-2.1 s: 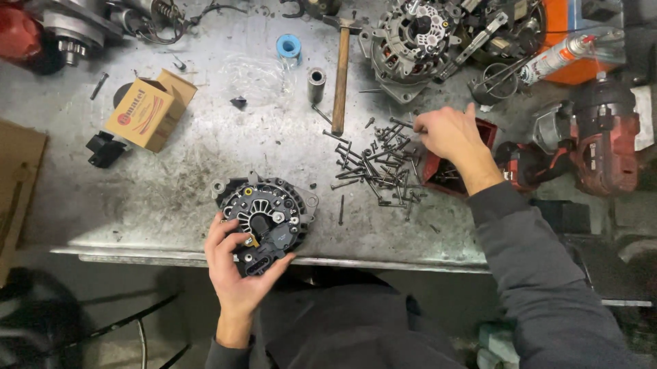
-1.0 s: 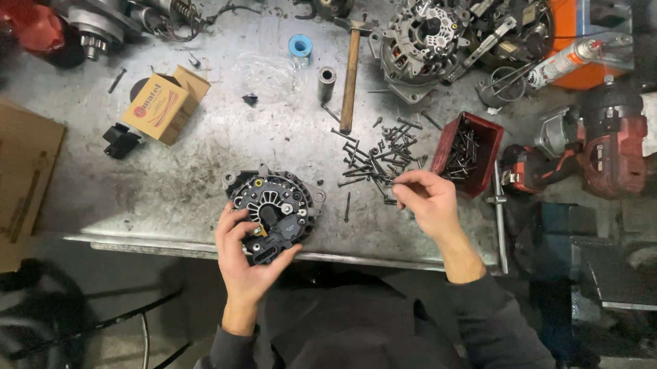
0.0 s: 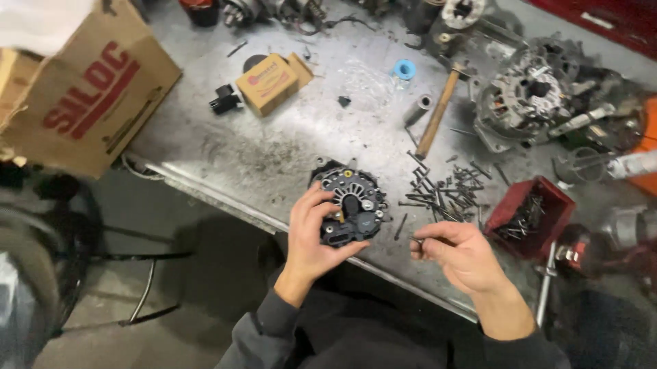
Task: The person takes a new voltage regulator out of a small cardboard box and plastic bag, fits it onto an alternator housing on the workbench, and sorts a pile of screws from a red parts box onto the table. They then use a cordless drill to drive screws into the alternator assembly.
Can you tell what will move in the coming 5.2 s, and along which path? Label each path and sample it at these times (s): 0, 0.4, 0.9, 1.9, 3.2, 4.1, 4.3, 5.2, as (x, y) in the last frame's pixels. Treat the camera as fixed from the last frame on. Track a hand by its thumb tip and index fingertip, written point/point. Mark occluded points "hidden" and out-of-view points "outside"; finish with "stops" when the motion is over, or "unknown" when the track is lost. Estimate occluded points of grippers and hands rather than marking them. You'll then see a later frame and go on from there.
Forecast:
orange and black cordless drill: (201, 10) (201, 10) hidden hidden outside (161, 19) (218, 222) (332, 279)
alternator with black voltage regulator: (349, 205) (332, 195) (332, 196) (341, 199) (345, 191) stops
left hand: (363, 239)/(335, 207) (364, 243)/(324, 197) (366, 244)/(320, 187) (365, 246)/(325, 189) outside (115, 29)/outside (158, 165)/(202, 169) (206, 217)/(256, 196)
right hand: (429, 242)/(417, 233) (346, 225)/(335, 215) (332, 224)/(330, 214) (340, 223)/(341, 208) unknown

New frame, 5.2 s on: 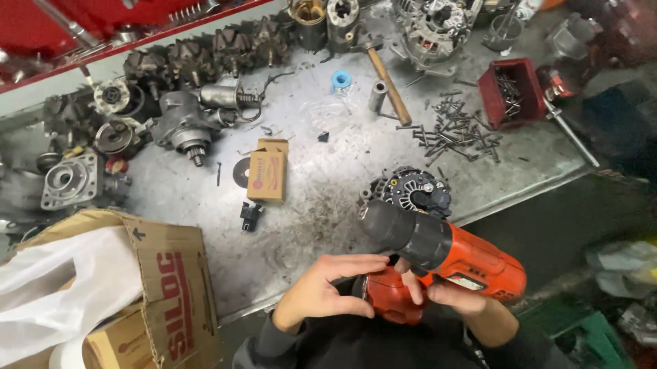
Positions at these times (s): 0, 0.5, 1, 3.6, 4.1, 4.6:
orange and black cordless drill: (452, 261) (432, 278) (387, 290) (348, 328) (383, 310) (396, 301)
left hand: (369, 314)/(381, 268) (311, 235)/(330, 246) (300, 187)/(324, 204) (285, 263)/(298, 266) (302, 238)/(316, 252) (321, 244)/(338, 254)
right hand: (428, 299)/(403, 265) (431, 309)/(406, 271) (399, 270)/(401, 234) unknown

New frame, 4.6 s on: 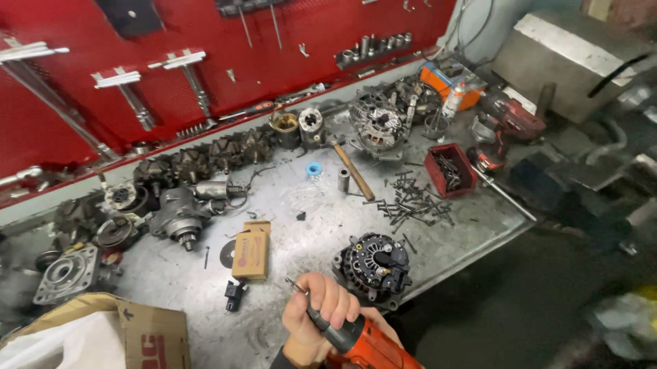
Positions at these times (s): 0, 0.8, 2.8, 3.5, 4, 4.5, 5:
orange and black cordless drill: (364, 343) (489, 209) (466, 227) (466, 227) (466, 227) (466, 227) (467, 201)
alternator with black voltage regulator: (373, 268) (373, 268) (373, 268) (373, 268) (373, 268) (373, 268) (375, 253)
left hand: (297, 296)/(314, 308) (366, 312)/(375, 316) (245, 310)/(249, 328) outside outside (385, 301)/(376, 280) (405, 261)/(390, 235)
right hand: outside/(351, 356) (466, 221)/(471, 211) unknown

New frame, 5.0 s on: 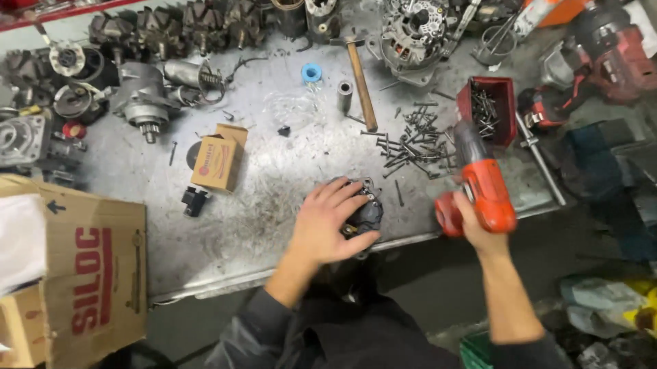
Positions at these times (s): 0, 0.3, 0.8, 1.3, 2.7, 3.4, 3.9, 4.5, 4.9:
orange and black cordless drill: (483, 190) (499, 272) (480, 287) (462, 262) (400, 215) (384, 214) (378, 208) (404, 260) (407, 313)
left hand: (376, 239)/(369, 204) (371, 233)/(360, 196) (370, 236)/(361, 199) (374, 242)/(360, 198) (378, 234)/(361, 195) (383, 234)/(359, 195) (382, 234)/(359, 195) (412, 266)/(403, 219) (391, 296)/(414, 260)
right hand: (461, 200)/(468, 184) (490, 297)/(492, 275) (490, 322)/(497, 298) (489, 304)/(501, 271) (441, 261)/(449, 249) (428, 257)/(418, 242) (421, 249)/(413, 235) (418, 297)/(410, 261) (419, 344)/(411, 310)

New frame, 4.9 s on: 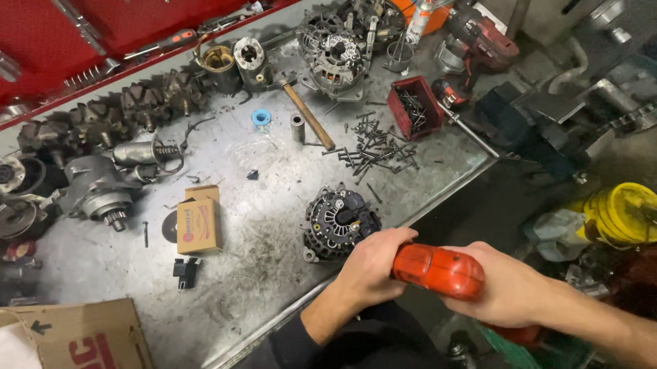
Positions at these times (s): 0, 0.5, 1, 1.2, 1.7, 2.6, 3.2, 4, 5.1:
orange and black cordless drill: (431, 270) (434, 342) (440, 354) (440, 340) (401, 300) (433, 293) (463, 232) (447, 177) (415, 169)
alternator with black voltage regulator: (340, 222) (340, 222) (340, 222) (340, 222) (340, 222) (340, 222) (340, 222) (354, 213) (353, 212)
left hand: (404, 276)/(414, 234) (403, 353)/(411, 322) outside/(403, 341) (388, 359)/(403, 318) (304, 236)/(367, 210) (278, 223)/(351, 203) (284, 215)/(397, 195) (367, 217)/(346, 187) (360, 213)/(344, 187)
right hand: (445, 305)/(426, 280) (467, 343)/(442, 323) (461, 333)/(430, 311) (458, 329)/(425, 300) (388, 316)/(397, 278) (421, 292)/(434, 264) (454, 248)/(456, 223) (450, 205)/(450, 194) (425, 198)/(413, 182)

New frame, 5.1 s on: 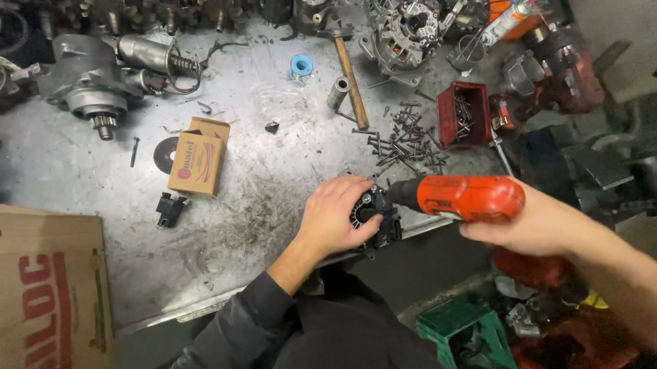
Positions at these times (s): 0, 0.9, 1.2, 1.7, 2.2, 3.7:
orange and black cordless drill: (460, 198) (434, 175) (436, 174) (445, 178) (443, 178) (234, 126)
left hand: (376, 220)/(370, 184) (372, 219)/(369, 185) (372, 218)/(369, 184) (371, 218)/(369, 184) (372, 220)/(369, 187) outside
right hand: (460, 234)/(450, 210) (450, 214)/(412, 184) (455, 214)/(420, 187) (458, 214)/(437, 193) (450, 218)/(441, 198) (222, 135)/(233, 108)

